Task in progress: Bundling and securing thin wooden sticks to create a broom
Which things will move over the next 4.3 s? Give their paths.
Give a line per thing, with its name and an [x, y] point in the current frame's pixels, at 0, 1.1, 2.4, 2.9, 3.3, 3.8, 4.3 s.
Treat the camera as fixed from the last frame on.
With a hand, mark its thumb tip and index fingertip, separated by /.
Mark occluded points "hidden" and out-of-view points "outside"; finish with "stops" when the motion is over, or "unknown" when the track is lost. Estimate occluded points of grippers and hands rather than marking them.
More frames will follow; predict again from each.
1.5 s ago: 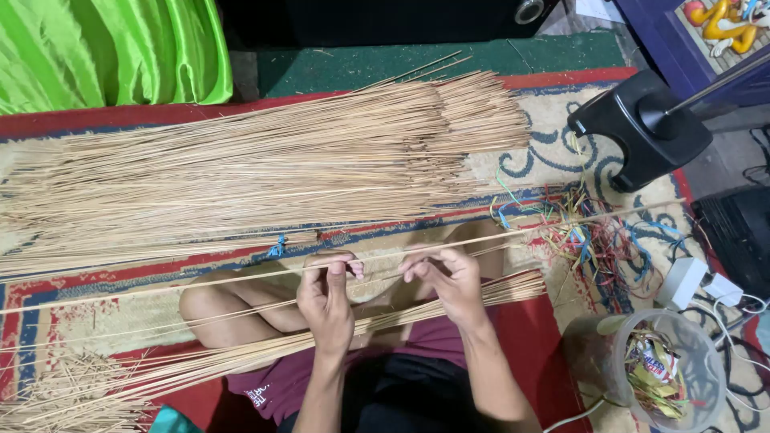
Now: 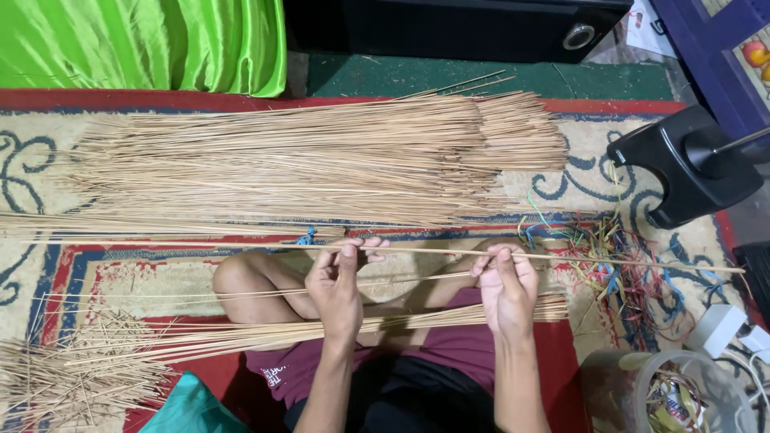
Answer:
long thin wooden stick: [385, 249] [378, 257] [344, 255] [352, 258] [339, 255] [352, 278] [338, 287]
left hand: [348, 246]/[364, 244] [385, 257]/[379, 255] [360, 254]/[346, 252] [391, 258]/[387, 258] [381, 256]/[383, 254] [403, 271]/[405, 268] [393, 274]/[400, 277]
right hand: [507, 251]/[491, 250] [471, 257]/[459, 254] [462, 257]/[455, 252] [445, 271]/[441, 267] [471, 267]/[460, 263] [460, 263]/[458, 261] [438, 273]/[439, 271]

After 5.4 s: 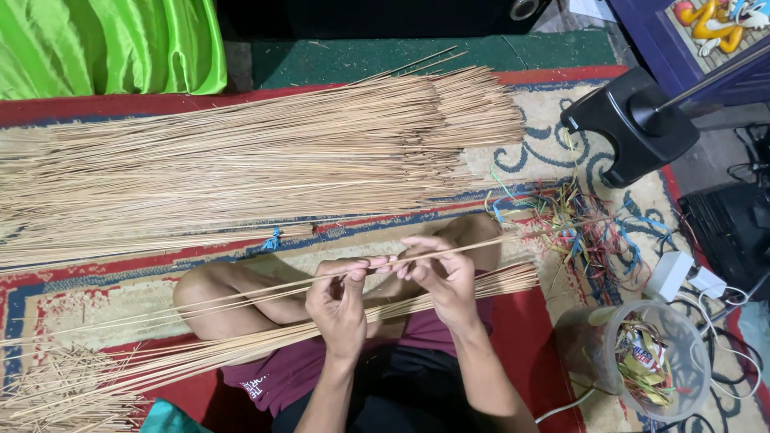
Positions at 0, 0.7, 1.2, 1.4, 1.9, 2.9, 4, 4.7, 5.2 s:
long thin wooden stick: [315, 279] [309, 271] [304, 270] [300, 268] [282, 257] [258, 257] [265, 270] [255, 271] [252, 271]
left hand: [360, 267]/[362, 265] [339, 264]/[346, 262] [364, 264]/[341, 263] [356, 258]/[332, 261] [337, 247]/[332, 242] [331, 243]/[339, 233] [351, 264]/[369, 258] [325, 259]/[345, 259] [318, 264]/[336, 260]
right hand: [414, 271]/[403, 241] [395, 277]/[394, 253] [429, 260]/[425, 222] [433, 245]/[428, 222] [449, 226]/[449, 203] [459, 227]/[456, 224] [416, 269]/[412, 275] [467, 257]/[439, 257] [438, 258]/[431, 259]

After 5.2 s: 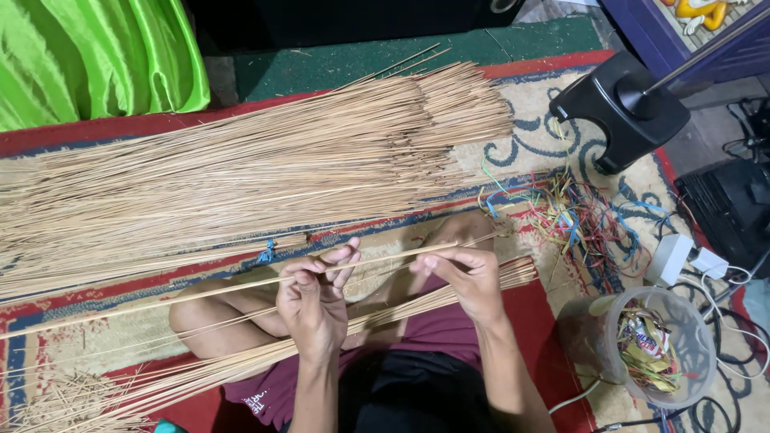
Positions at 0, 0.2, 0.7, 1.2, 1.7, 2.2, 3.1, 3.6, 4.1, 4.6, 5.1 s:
long thin wooden stick: [235, 287] [237, 284] [246, 314] [234, 309] [218, 315] [197, 315] [192, 293] [229, 273] [245, 276] [265, 261] [275, 244]
left hand: [300, 275]/[319, 270] [303, 270]/[323, 266] [322, 278]/[343, 273] [308, 278]/[326, 271] [301, 278]/[320, 271] [293, 273]/[312, 266] [312, 258]/[332, 252] [321, 255]/[323, 236] [328, 264]/[335, 250] [316, 269]/[313, 238] [289, 245]/[291, 239]
right hand: [423, 259]/[418, 261] [442, 259]/[435, 230] [434, 227]/[419, 234] [424, 249]/[420, 254] [421, 223]/[405, 227] [372, 273]/[366, 290] [372, 314]/[370, 314] [448, 205]/[429, 214] [415, 223]/[407, 229] [443, 207]/[434, 214] [471, 195]/[458, 206]

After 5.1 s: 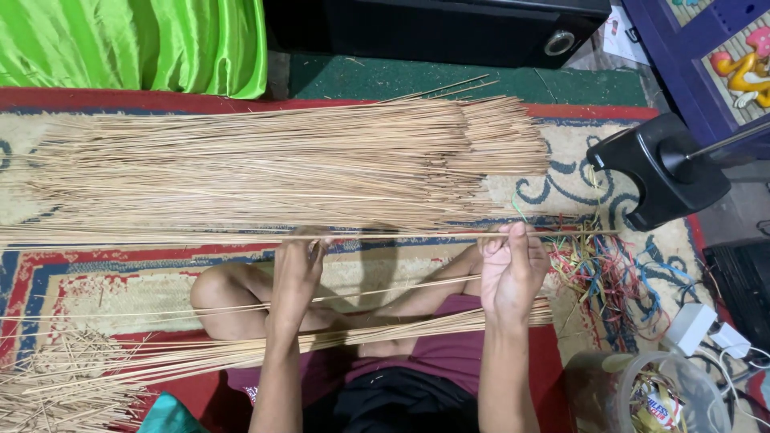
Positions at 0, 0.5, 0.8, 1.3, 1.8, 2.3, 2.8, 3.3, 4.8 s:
long thin wooden stick: [319, 237] [284, 260] [283, 260] [272, 263] [272, 259] [258, 260] [253, 278] [241, 275] [226, 254]
left hand: [330, 240]/[332, 235] [377, 258]/[383, 246] [367, 260]/[380, 257] [353, 260]/[363, 257] [343, 258]/[351, 254] [341, 257]/[352, 252] [351, 260]/[361, 255] [345, 258]/[355, 254] [394, 260]/[395, 249]
right hand: [520, 224]/[505, 233] [486, 236]/[478, 242] [454, 264]/[439, 258] [525, 270]/[469, 254] [449, 267]/[445, 266] [457, 250]/[446, 246] [442, 252]/[427, 257] [446, 264]/[429, 227] [436, 248]/[421, 248]

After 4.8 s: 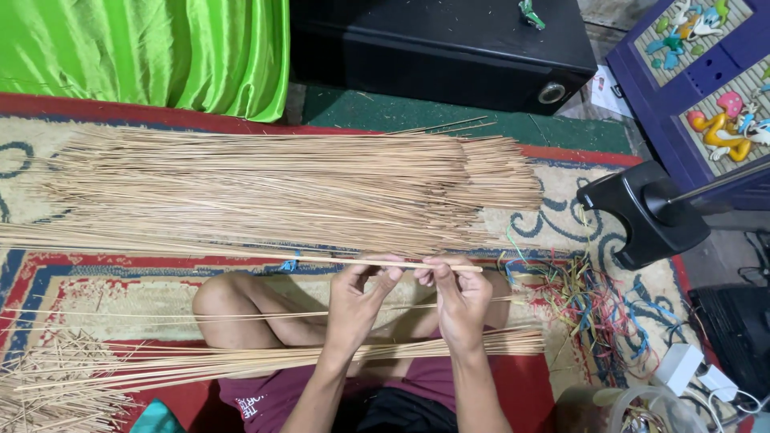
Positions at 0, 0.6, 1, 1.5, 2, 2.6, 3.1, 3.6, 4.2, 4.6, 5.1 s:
long thin wooden stick: [247, 254] [254, 283] [271, 273] [283, 270] [281, 257] [283, 264] [282, 275] [280, 279] [268, 285] [268, 275] [264, 272]
left hand: [400, 270]/[401, 261] [393, 280]/[404, 276] [351, 265]/[368, 262] [350, 263]/[369, 267] [376, 265]/[375, 267] [360, 263]/[357, 266] [373, 272]/[371, 273] [372, 274]/[369, 276] [376, 268]/[375, 273] [373, 263]/[372, 267] [375, 262]/[371, 265]
right hand: [439, 261]/[425, 261] [455, 266]/[438, 267] [473, 264]/[463, 269] [480, 276]/[451, 264] [455, 280]/[447, 275] [467, 273]/[444, 273] [442, 286]/[419, 292] [412, 294]/[405, 303] [425, 270]/[415, 276] [412, 274]/[401, 279] [425, 293]/[440, 242]

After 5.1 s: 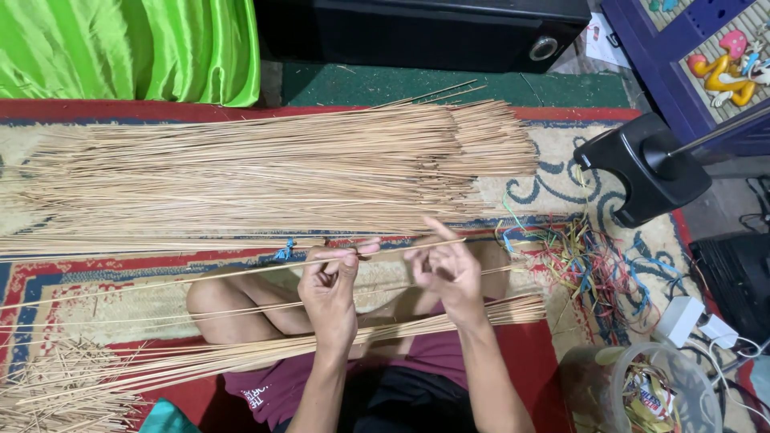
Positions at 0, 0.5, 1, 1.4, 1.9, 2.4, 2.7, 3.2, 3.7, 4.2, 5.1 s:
long thin wooden stick: [241, 272] [243, 264] [241, 263] [252, 264] [246, 274] [247, 270] [249, 277] [253, 273] [253, 277] [249, 276] [256, 281]
left hand: [358, 249]/[355, 253] [374, 258]/[358, 243] [399, 274]/[382, 247] [384, 283]/[385, 241] [345, 254]/[363, 254] [342, 254]/[359, 254] [348, 255]/[364, 252] [343, 253]/[360, 252] [348, 257]/[364, 258] [334, 259]/[352, 260] [346, 265]/[362, 265]
right hand: [414, 276]/[427, 221] [443, 247]/[432, 251] [448, 244]/[436, 250] [464, 240]/[453, 245] [413, 251]/[402, 257] [416, 256]/[406, 239] [414, 244]/[403, 254] [438, 245]/[434, 248] [422, 245]/[411, 259] [477, 237]/[465, 233] [427, 263]/[423, 266]

